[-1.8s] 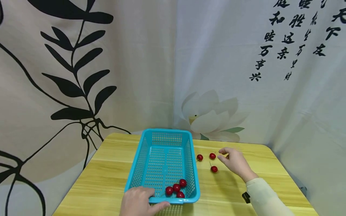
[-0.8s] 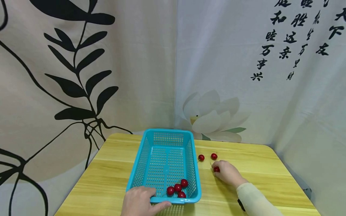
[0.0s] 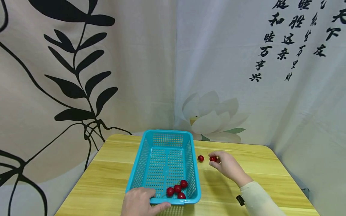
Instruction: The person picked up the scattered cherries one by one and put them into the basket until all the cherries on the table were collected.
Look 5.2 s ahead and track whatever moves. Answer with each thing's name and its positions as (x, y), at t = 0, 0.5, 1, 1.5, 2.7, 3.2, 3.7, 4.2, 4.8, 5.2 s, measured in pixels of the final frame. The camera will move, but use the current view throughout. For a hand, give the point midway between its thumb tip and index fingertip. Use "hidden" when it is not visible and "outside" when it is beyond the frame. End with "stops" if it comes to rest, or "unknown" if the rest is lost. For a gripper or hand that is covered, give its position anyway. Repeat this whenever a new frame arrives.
red cherry: (213, 159) (201, 159) (184, 172) (179, 178) (178, 182) stops
right hand: (206, 160) (194, 160) (178, 173) (173, 180) (172, 184) (172, 184) (172, 184) (172, 176) (209, 145) (209, 154)

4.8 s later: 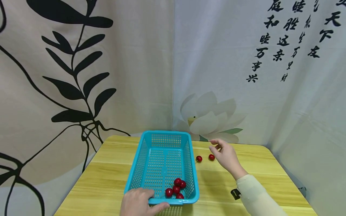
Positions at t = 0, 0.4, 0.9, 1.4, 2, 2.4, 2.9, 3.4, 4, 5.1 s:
red cherry: (199, 159) (199, 159) (199, 159) (199, 161) (202, 162) (203, 163) (205, 149) (193, 152) (180, 166) (174, 185)
right hand: (207, 145) (207, 155) (195, 160) (195, 162) (194, 166) (198, 163) (198, 150) (187, 151) (174, 167) (167, 186)

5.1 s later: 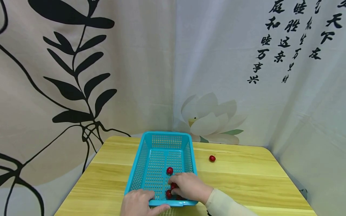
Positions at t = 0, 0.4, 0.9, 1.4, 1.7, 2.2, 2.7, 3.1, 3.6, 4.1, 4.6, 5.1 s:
right hand: (167, 187) (167, 185) (168, 182) (170, 181) (170, 181) (167, 180) (197, 150) (211, 155) (208, 159) (208, 162) (207, 163) (207, 159)

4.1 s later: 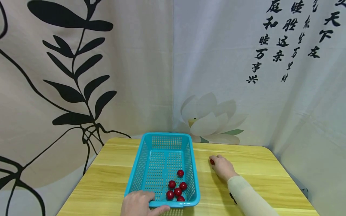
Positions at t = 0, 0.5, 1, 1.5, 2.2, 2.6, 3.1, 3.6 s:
red cherry: (212, 161) (213, 163) (213, 160) (204, 154) (188, 162) (180, 170) (172, 179) (170, 183)
right hand: (208, 162) (208, 164) (207, 159) (199, 154) (183, 161) (174, 171) (166, 180) (164, 185)

